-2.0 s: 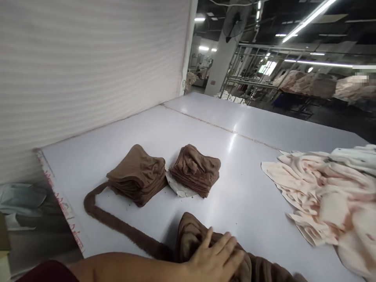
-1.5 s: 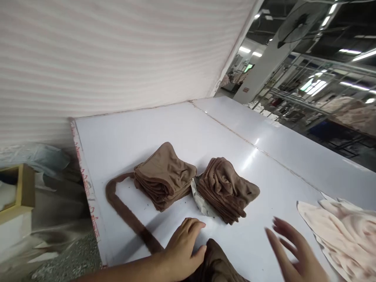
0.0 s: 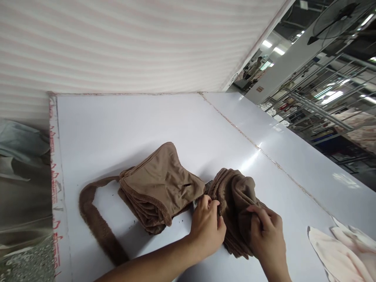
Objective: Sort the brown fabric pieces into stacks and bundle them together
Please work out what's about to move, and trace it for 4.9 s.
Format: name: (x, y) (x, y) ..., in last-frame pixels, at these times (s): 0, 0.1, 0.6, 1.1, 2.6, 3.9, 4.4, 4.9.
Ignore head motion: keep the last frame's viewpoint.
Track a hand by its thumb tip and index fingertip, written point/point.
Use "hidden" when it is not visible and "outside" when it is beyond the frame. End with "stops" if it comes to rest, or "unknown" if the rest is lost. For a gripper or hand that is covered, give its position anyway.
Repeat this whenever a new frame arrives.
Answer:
left hand: (218, 219)/(222, 208) (217, 220)/(225, 210) (214, 216)/(221, 205) (208, 214)/(209, 197) unknown
right hand: (254, 214)/(249, 209) (241, 211)/(237, 206) (242, 208)/(244, 208) (235, 206)/(236, 203) (220, 213)/(233, 204) (219, 212)/(234, 196) (227, 212)/(235, 202) (222, 210)/(232, 206)

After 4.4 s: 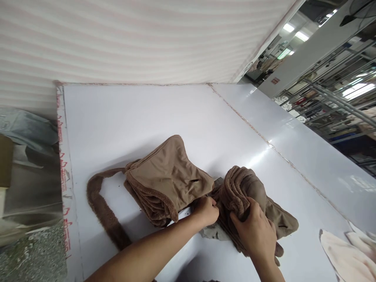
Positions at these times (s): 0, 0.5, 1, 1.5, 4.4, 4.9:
thick stack of small brown fabric pieces: (251, 201) (251, 201) (250, 201) (251, 202) outside outside
left hand: (221, 205)/(218, 206) (219, 212)/(225, 207) (228, 211)/(226, 212) (218, 198)/(216, 197) outside outside

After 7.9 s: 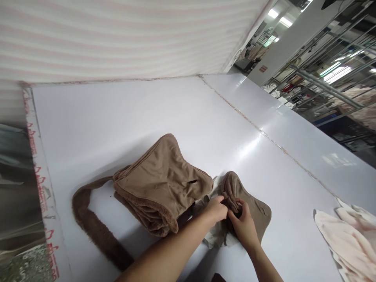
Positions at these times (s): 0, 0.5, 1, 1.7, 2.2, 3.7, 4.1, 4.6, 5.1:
thin stack of small brown fabric pieces: (246, 208) (240, 191) stops
thick stack of large brown fabric pieces: (162, 183) (162, 183) (162, 183) (160, 174) (159, 169) stops
right hand: (227, 206)/(232, 200) outside/(238, 256) (120, 236)/(131, 214) unknown

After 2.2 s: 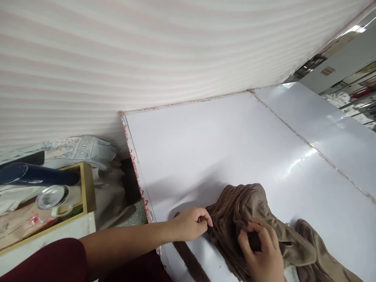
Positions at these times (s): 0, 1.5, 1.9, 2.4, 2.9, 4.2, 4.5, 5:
left hand: (205, 224)/(211, 226) (214, 225)/(220, 227) (217, 234)/(230, 235) (214, 227)/(219, 227) (212, 224)/(216, 222) (210, 229)/(216, 226) (218, 241)/(229, 241) (210, 242)/(219, 235)
right hand: (241, 230)/(245, 230) (238, 233)/(242, 227) (232, 234)/(239, 225) (236, 233)/(243, 225) (233, 231)/(242, 223) (233, 231)/(243, 215) (227, 232)/(241, 212) (230, 230)/(241, 211)

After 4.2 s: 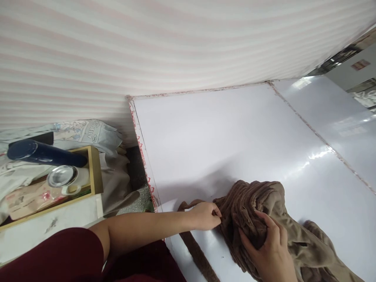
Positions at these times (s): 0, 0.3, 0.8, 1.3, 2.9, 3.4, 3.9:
thick stack of large brown fabric pieces: (260, 222) (261, 222) (260, 222) (259, 221) (278, 234) hidden hidden
left hand: (218, 221)/(224, 219) (227, 234)/(238, 236) (218, 234)/(227, 228) (222, 250)/(236, 233) unknown
right hand: (245, 226)/(257, 211) (238, 226)/(254, 209) (240, 224)/(254, 207) (235, 227)/(251, 209) (284, 231)/(280, 220) unknown

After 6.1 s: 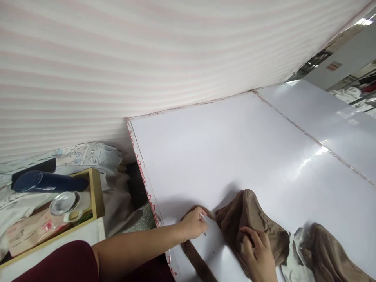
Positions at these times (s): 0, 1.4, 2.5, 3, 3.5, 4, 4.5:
thin stack of small brown fabric pieces: (330, 255) (330, 255) (330, 255) (330, 255) (330, 255) (339, 281) (338, 276)
thin stack of large brown fabric pieces: (251, 231) (251, 233) (225, 233) hidden hidden outside outside
left hand: (206, 225)/(207, 216) (194, 209)/(194, 204) (241, 242)/(236, 239) unknown
right hand: (244, 234)/(240, 230) (223, 225)/(226, 222) outside/(302, 276) unknown

